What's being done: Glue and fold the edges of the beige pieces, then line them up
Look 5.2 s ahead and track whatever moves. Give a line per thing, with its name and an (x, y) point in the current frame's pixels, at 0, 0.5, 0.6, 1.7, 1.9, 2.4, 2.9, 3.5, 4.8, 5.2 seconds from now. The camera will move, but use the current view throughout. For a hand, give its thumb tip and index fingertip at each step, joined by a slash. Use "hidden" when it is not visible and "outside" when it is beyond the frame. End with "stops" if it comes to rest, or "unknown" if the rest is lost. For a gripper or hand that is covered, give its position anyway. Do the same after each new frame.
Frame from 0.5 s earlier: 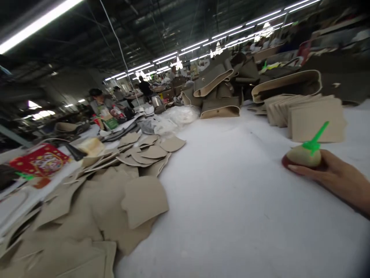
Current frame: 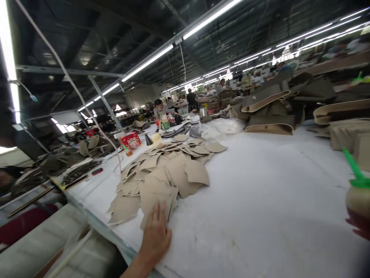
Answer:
beige leather piece: (155, 210) (216, 230) (241, 249) (244, 240) (246, 243) (251, 244) (240, 245) stops
left hand: (163, 226)/(164, 203) (197, 235)/(207, 224) (236, 269)/(250, 259) outside/(261, 260) outside/(261, 256) outside/(265, 269) outside outside (215, 277)/(224, 261) (220, 277)/(228, 269)

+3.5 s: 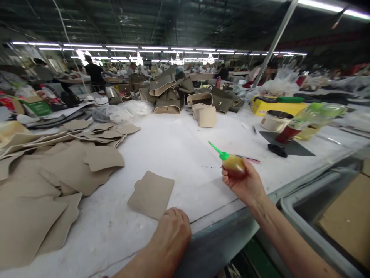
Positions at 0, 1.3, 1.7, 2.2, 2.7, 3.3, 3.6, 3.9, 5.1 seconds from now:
glue bottle with green nozzle: (233, 164) (227, 171) (206, 176) (205, 181) (208, 173) (206, 174) (208, 175) (215, 172) (207, 175)
left hand: (174, 224)/(180, 217) (131, 235)/(138, 216) (134, 231)/(142, 218) (161, 209)/(161, 198) (155, 194)/(164, 188) (161, 194)/(168, 183) (162, 195)/(166, 181) (163, 195)/(165, 181) (162, 195)/(169, 183)
right hand: (241, 158)/(231, 160) (234, 163)/(224, 163) (205, 179)/(203, 171) (205, 175)/(202, 171) (207, 173)/(203, 172) (210, 170)/(207, 164) (209, 169)/(211, 164) (219, 175)/(216, 162) (201, 178)/(205, 164)

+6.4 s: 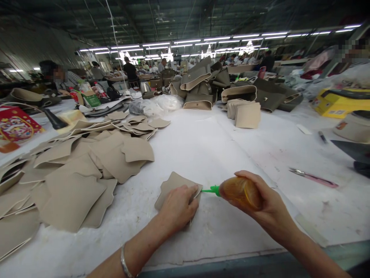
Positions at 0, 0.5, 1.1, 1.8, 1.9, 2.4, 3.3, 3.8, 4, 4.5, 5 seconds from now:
glue bottle with green nozzle: (239, 193) (241, 194) (243, 197) (241, 201) (239, 207) (240, 212) (242, 209) (244, 207) (244, 205) (238, 219) (242, 192)
right hand: (232, 195)/(235, 175) (235, 198)/(240, 179) (235, 199)/(240, 181) (235, 203)/(238, 184) (235, 206)/(237, 186) (236, 218)/(238, 194) (237, 211)/(240, 190) (240, 214)/(244, 192) (239, 212)/(243, 191) (236, 222)/(237, 197) (238, 199)/(244, 181)

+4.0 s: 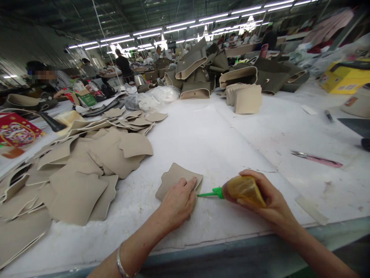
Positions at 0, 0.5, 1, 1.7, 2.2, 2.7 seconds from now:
glue bottle with green nozzle: (243, 192) (236, 204) (241, 179) (243, 186) (243, 183) (242, 187)
right hand: (238, 198)/(241, 177) (234, 208)/(235, 184) (236, 186)/(242, 168) (236, 190)/(243, 173) (238, 188)/(245, 172) (237, 190)/(242, 173)

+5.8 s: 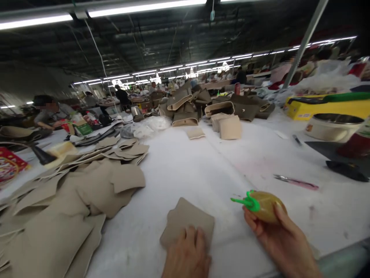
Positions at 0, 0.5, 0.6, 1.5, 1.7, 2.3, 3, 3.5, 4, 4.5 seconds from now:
glue bottle with green nozzle: (266, 207) (281, 230) (280, 235) (234, 225) (230, 223) (232, 226) (234, 228) (233, 233) (231, 251) (235, 239)
beige leather piece: (187, 225) (185, 227) (184, 225) (172, 222) stops
left hand: (202, 265)/(203, 241) (203, 259)/(207, 240) (202, 253)/(206, 236) (184, 231)/(192, 221) (184, 231)/(191, 221) (185, 232)/(191, 224) (184, 237)/(190, 230) (184, 238)/(189, 226) stops
right hand: (274, 202)/(265, 196) (285, 225)/(271, 209) (283, 233)/(271, 210) (226, 229)/(230, 204) (222, 226)/(225, 203) (224, 224)/(227, 203) (226, 227)/(230, 206) (227, 235)/(230, 213) (227, 249)/(226, 221) (227, 245)/(231, 220)

